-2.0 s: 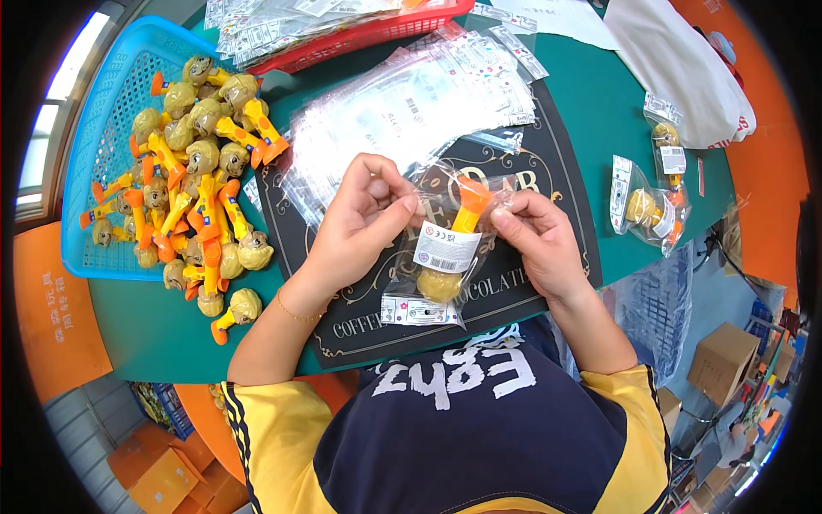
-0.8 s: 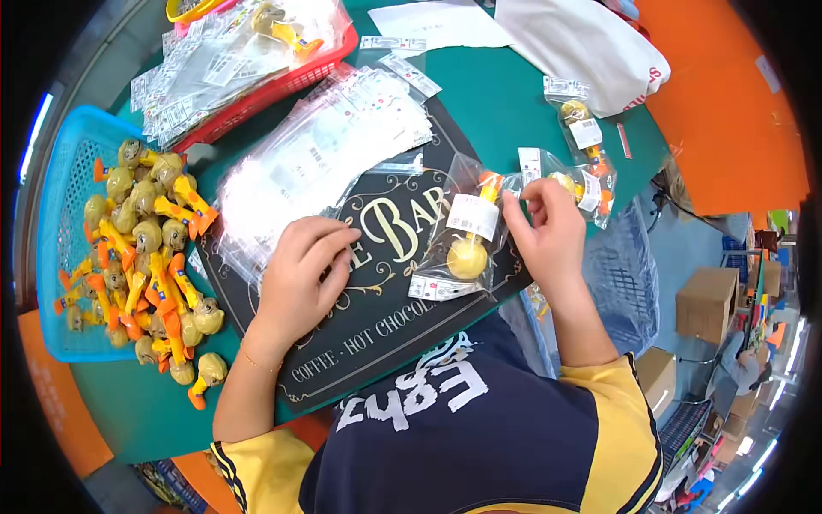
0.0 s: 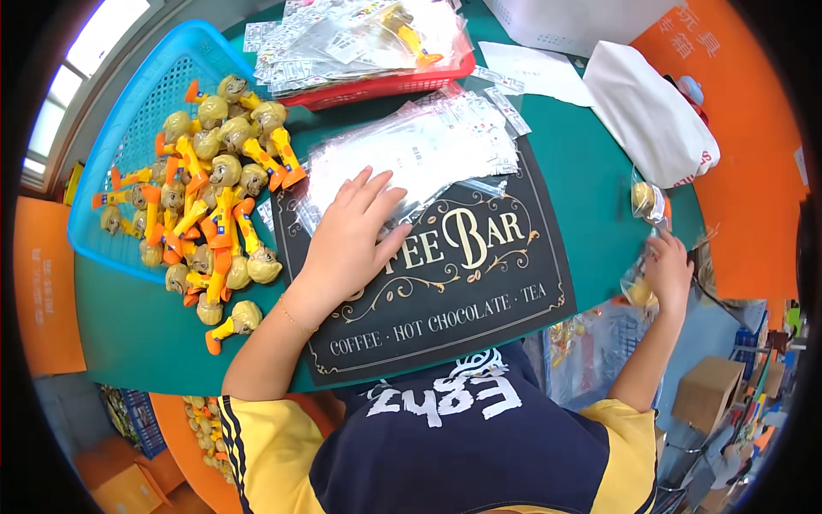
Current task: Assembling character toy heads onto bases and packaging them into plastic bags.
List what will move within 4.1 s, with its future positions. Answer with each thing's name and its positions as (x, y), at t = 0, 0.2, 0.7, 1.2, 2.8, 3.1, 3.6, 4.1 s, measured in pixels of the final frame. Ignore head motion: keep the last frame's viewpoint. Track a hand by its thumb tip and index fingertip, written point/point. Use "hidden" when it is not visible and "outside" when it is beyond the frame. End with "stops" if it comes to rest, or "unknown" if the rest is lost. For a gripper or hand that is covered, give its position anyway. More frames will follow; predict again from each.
stack of clear plastic bags: (411, 154) (411, 154) (411, 154) (409, 146) (424, 192) (427, 193) (420, 191) (419, 208)
few loose clear plastic bags: (501, 100) (501, 100) (501, 100) (501, 100) hidden (483, 98) (532, 43) (500, 54)
white paper sheet: (536, 72) (536, 72) (536, 72) (536, 72) (536, 72) (536, 72) (557, 65) (536, 69)
left hand: (405, 230)/(401, 196) (406, 234)/(395, 187) (412, 231)/(403, 188) (411, 229)/(400, 180) (360, 202)/(345, 170) (353, 208)/(338, 177) (346, 203)/(331, 177) (345, 226)/(336, 197)
right hand: (649, 260)/(650, 240) (616, 238)/(618, 210) (470, 156)/(456, 160) (406, 165)/(412, 153) (454, 130)/(447, 114) (509, 100)/(519, 83) (555, 49)/(554, 26) (531, 30)/(522, 32)

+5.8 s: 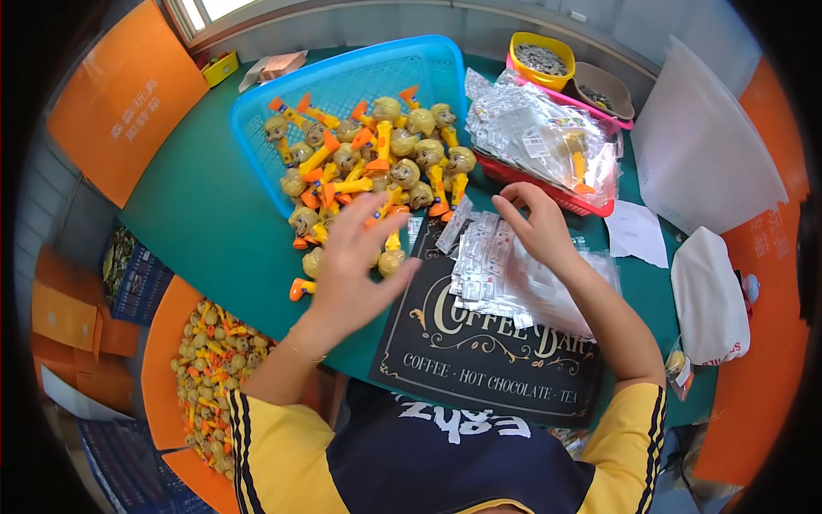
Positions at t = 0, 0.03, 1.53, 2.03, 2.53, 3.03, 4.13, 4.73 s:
yellow character toy with orange base: hidden hidden (571, 293) (629, 275) (583, 276) (600, 268) (601, 330) (588, 327)
clear plastic bag with barcode label: hidden hidden hidden hidden (497, 342) (498, 335) (499, 360) (504, 364)
left hand: (420, 270)/(416, 223) (394, 267)/(382, 221) (569, 307)/(562, 301) (518, 332)/(531, 300) (532, 329)/(548, 316) (537, 318)/(556, 302) (524, 356)/(547, 337) (535, 354)/(554, 347)
right hand: (493, 212)/(501, 201) (487, 208)/(495, 200) (588, 289)/(564, 282) (636, 278)/(611, 268) (593, 277)/(569, 272) (604, 271)/(586, 263) (605, 331)/(586, 327) (592, 332)/(577, 324)

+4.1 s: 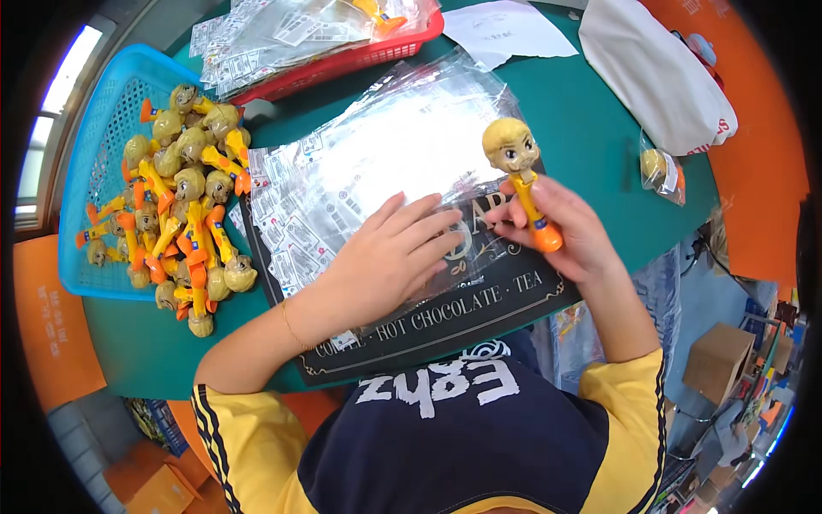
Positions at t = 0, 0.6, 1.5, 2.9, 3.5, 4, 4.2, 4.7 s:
yellow character toy with orange base: (523, 182) (503, 186) (501, 225) (446, 246) (435, 231) (431, 235) (412, 251) (404, 261)
clear plastic bag with barcode label: (411, 293) (415, 300) (413, 298) (391, 293) (397, 290) (394, 291) (389, 291) (380, 296)
left hand: (440, 268)/(455, 228) (451, 260)/(469, 238) (432, 266)/(453, 254) (435, 219)/(438, 223) (412, 188)/(422, 192) (410, 187)/(421, 192) stops
right hand: (528, 182)/(500, 187) (511, 192)/(486, 189) (531, 234)/(517, 206) (490, 241)/(471, 246) (487, 205)/(482, 170) (479, 207)/(457, 180) (457, 212)/(437, 189) (454, 228)/(438, 208)

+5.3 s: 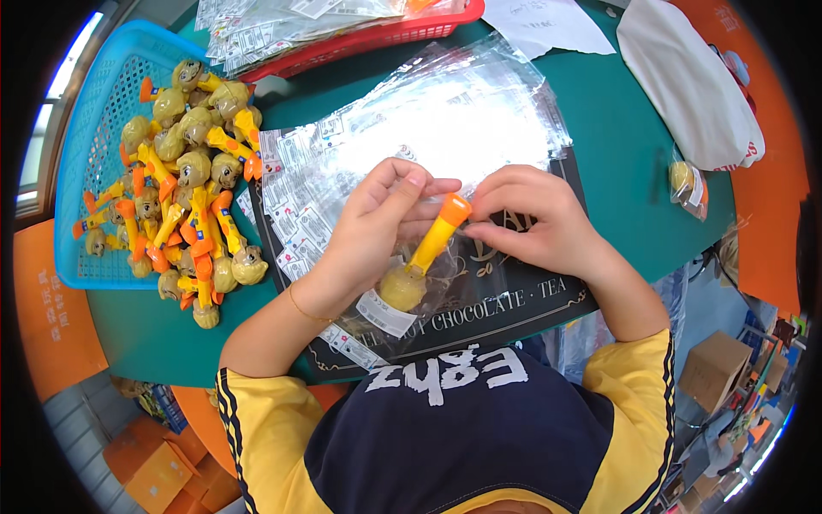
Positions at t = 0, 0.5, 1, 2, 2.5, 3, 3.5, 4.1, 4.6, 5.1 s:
yellow character toy with orange base: (423, 256) (422, 247) (430, 241) (402, 294) (417, 290) (416, 298) (463, 279) (457, 279) (456, 279) (451, 275)
clear plastic bag with barcode label: (401, 296) (403, 295) (410, 287) (402, 294) (414, 287) (414, 294) (461, 275) (456, 273) (456, 269) (450, 266)
thin adhesive backing strip: hidden hidden hidden hidden hidden (463, 198) (637, 218) hidden hidden hidden
left hand: (416, 172)/(429, 182) (447, 200)/(455, 170) (433, 191)/(448, 155) (435, 185)/(445, 151) (436, 189)/(444, 185) (445, 214)/(452, 200) (423, 186)/(433, 184) (406, 169)/(418, 173) (417, 159)/(429, 162) (418, 157)/(432, 162)
right hand: (480, 235)/(474, 214) (479, 239)/(464, 225) (479, 210)/(463, 183) (467, 255)/(449, 246) (481, 230)/(476, 212) (479, 201)/(477, 188) (659, 204)/(661, 200) (524, 170)/(501, 148) (491, 155)/(470, 155) (495, 159)/(478, 154)

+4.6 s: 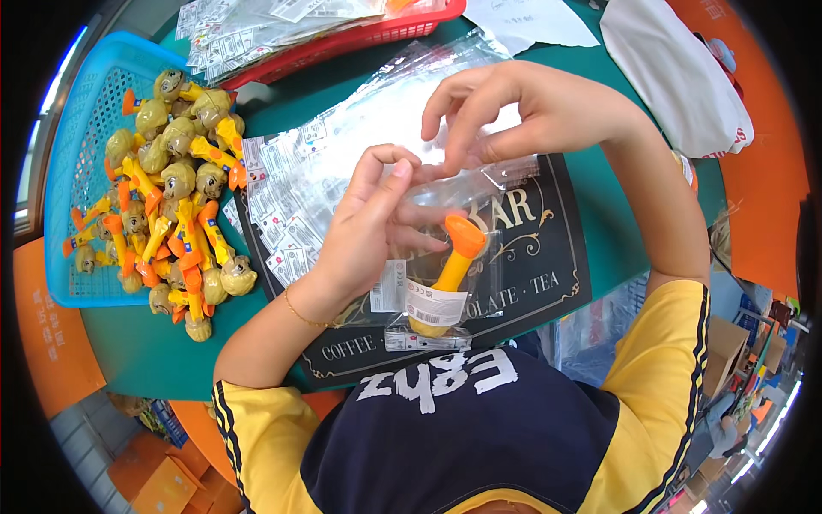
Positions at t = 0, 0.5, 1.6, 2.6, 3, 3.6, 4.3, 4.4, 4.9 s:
yellow character toy with orange base: (446, 280) (440, 277) (460, 283) (430, 303) (433, 290) (427, 287) (435, 258) stops
clear plastic bag with barcode label: (446, 270) (439, 268) (457, 281) (430, 295) (433, 285) (427, 282) (436, 262) stops
left hand: (400, 161)/(413, 163) (402, 159)/(415, 163) (472, 272)/(479, 244) (453, 224)/(480, 235) (440, 204)/(472, 212) (436, 208)/(462, 202) (396, 188)/(424, 166) (386, 186)/(414, 161) (387, 194)/(416, 168)
right hand: (475, 153)/(453, 154) (479, 157)/(462, 152) (514, 226)/(487, 220) (511, 267)/(476, 245) (507, 269)/(468, 249) (490, 258)/(461, 232) (549, 166)/(525, 159) (517, 210)/(499, 193) (479, 197)/(478, 192)

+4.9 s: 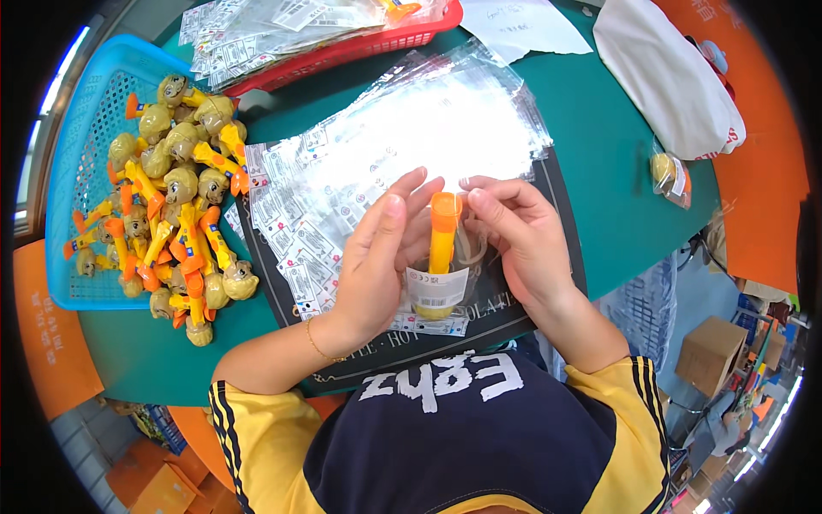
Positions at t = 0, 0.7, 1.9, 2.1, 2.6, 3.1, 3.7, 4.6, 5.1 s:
yellow character toy with orange base: (439, 260) (445, 267) (460, 276) (462, 275) (457, 271) (458, 274) (455, 272) (557, 249) hidden
clear plastic bag with barcode label: (439, 266) (444, 271) (460, 279) (462, 279) (457, 275) (458, 277) (455, 277) (553, 256) hidden
left hand: (390, 198)/(417, 173) (413, 202)/(420, 196) (411, 232)/(427, 226) (403, 240)/(424, 241) (400, 232)/(413, 236) (407, 243)/(418, 241) (406, 206)/(395, 185) (431, 244)/(447, 195) (444, 231)/(439, 170)
right hand: (478, 201)/(477, 196) (483, 208)/(484, 198) (500, 222)/(483, 222) (504, 229)/(497, 242) (508, 232)/(494, 244) (508, 238)/(496, 241) (503, 193)/(494, 170) (562, 200)/(563, 191) (478, 151)/(473, 118)

